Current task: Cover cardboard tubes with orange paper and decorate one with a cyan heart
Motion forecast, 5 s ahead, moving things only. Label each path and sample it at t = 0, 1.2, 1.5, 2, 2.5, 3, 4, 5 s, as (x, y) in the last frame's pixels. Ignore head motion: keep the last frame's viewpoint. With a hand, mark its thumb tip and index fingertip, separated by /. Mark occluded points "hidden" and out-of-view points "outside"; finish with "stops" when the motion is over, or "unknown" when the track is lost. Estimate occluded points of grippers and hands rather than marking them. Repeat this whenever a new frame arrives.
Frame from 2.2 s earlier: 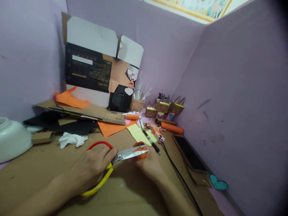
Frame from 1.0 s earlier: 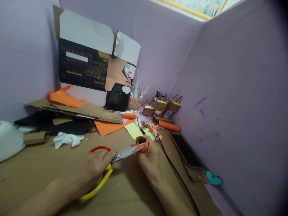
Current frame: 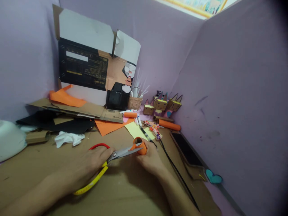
orange paper-covered cardboard tube: (140, 146) (142, 143) (140, 150) (141, 152) (141, 152) (141, 150) (137, 152) (139, 146)
thin orange paper strip: (133, 148) (133, 145) (132, 141) (130, 144) (129, 147) stops
right hand: (134, 154)/(134, 150) (133, 148)/(137, 140) (140, 148)/(135, 145) (138, 152)/(132, 141) (137, 152)/(131, 143) (134, 151)/(132, 144) (130, 154)/(127, 146) (131, 150)/(132, 138)

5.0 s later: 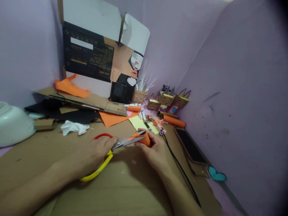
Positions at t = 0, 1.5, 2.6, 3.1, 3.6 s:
red and yellow handled scissors: (114, 146) (114, 148) (113, 145) (87, 126) (79, 124)
orange paper-covered cardboard tube: (144, 139) (145, 139) (144, 138) (141, 142) (165, 135)
thin orange paper strip: (132, 138) (131, 141) hidden (124, 150) (124, 150)
left hand: (107, 149)/(116, 146) (107, 150)/(117, 146) (107, 150)/(117, 141) (86, 126)/(85, 126) (79, 116)/(76, 114)
right hand: (136, 143)/(137, 131) (139, 139)/(140, 133) (136, 140)/(139, 135) (137, 145)/(138, 136) (165, 127)/(166, 126)

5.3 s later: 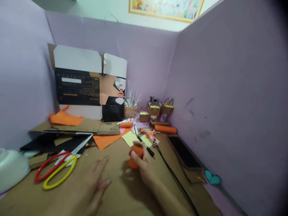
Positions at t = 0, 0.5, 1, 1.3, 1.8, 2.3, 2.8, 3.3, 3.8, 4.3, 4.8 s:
orange paper-covered cardboard tube: (136, 155) (127, 157) (127, 160) (125, 162) (129, 153) (127, 157) (123, 155) (128, 155) (128, 154) (101, 139) (107, 145)
left hand: (103, 181)/(105, 160) (129, 163)/(131, 152) (126, 157)/(129, 165) (122, 152)/(126, 161) (126, 159)/(126, 151) (126, 159)/(129, 158) (121, 152)/(126, 155) (122, 154)/(120, 159) (127, 167)/(121, 140) (110, 143)/(107, 138) unknown
right hand: (132, 153)/(133, 145) (126, 160)/(123, 155) (137, 147)/(133, 143) (129, 161)/(127, 161) (132, 152)/(129, 152) (128, 156)/(127, 159) (141, 145)/(126, 155) (133, 153)/(130, 156) (134, 150)/(130, 149) (133, 149)/(131, 153) (118, 123)/(119, 120)

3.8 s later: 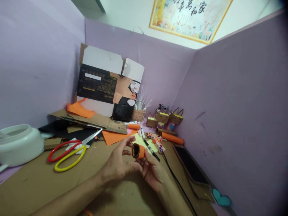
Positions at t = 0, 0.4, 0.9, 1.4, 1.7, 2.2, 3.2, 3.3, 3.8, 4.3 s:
orange paper-covered cardboard tube: (139, 152) (116, 132) (119, 139) (122, 145) (126, 152) (126, 152) (126, 152) (126, 152) (127, 151) (114, 138)
orange paper-covered cardboard tube: (134, 127) (134, 127) (130, 127) (139, 148) (134, 153) (134, 154) (134, 154) (134, 154) (137, 151) (137, 152)
left hand: (139, 163)/(134, 138) (124, 137)/(120, 133) unknown
right hand: (145, 149)/(140, 148) (144, 148)/(139, 153) (127, 122)/(128, 120) (136, 147)/(137, 136) (131, 161)/(132, 148) (131, 163)/(131, 153) (130, 164)/(131, 152) (129, 163)/(131, 152) (132, 159)/(131, 150) (138, 154)/(134, 146)

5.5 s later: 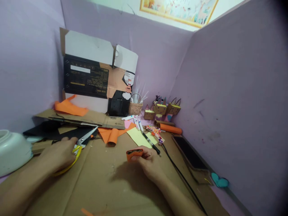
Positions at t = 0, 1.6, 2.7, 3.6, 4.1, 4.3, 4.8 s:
red and yellow handled scissors: (77, 146) (113, 155) (114, 157) stops
orange paper-covered cardboard tube: (135, 155) (143, 150) (140, 153) (138, 154) stops
left hand: (73, 146)/(77, 143) (106, 153)/(117, 143) (106, 155)/(117, 146) (105, 155)/(115, 149) (105, 155)/(113, 150) (105, 155)/(114, 151) (105, 155)/(115, 153)
right hand: (132, 158)/(130, 154) (138, 153)/(138, 150) (135, 155)/(134, 153) (133, 154)/(132, 151) (133, 155)/(132, 152) (132, 155)/(133, 153) (133, 154)/(130, 149)

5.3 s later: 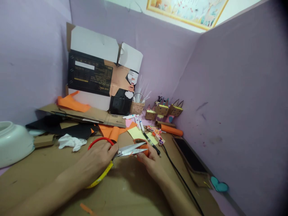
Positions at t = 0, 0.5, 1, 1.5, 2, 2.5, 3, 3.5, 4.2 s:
orange paper-covered cardboard tube: (141, 149) (141, 148) (143, 145) (144, 141) (142, 143) stops
left hand: (107, 152)/(116, 149) (104, 152)/(114, 147) (105, 156)/(116, 151) (104, 156)/(117, 150) (102, 154)/(113, 147) (100, 151)/(111, 146) (101, 152)/(113, 145) stops
right hand: (136, 151)/(134, 143) (136, 149)/(134, 144) (139, 146)/(137, 139) (143, 145)/(141, 133) (140, 145)/(139, 134) (139, 147)/(138, 134) (139, 146)/(138, 134) (139, 146)/(137, 135) (138, 147)/(136, 138)

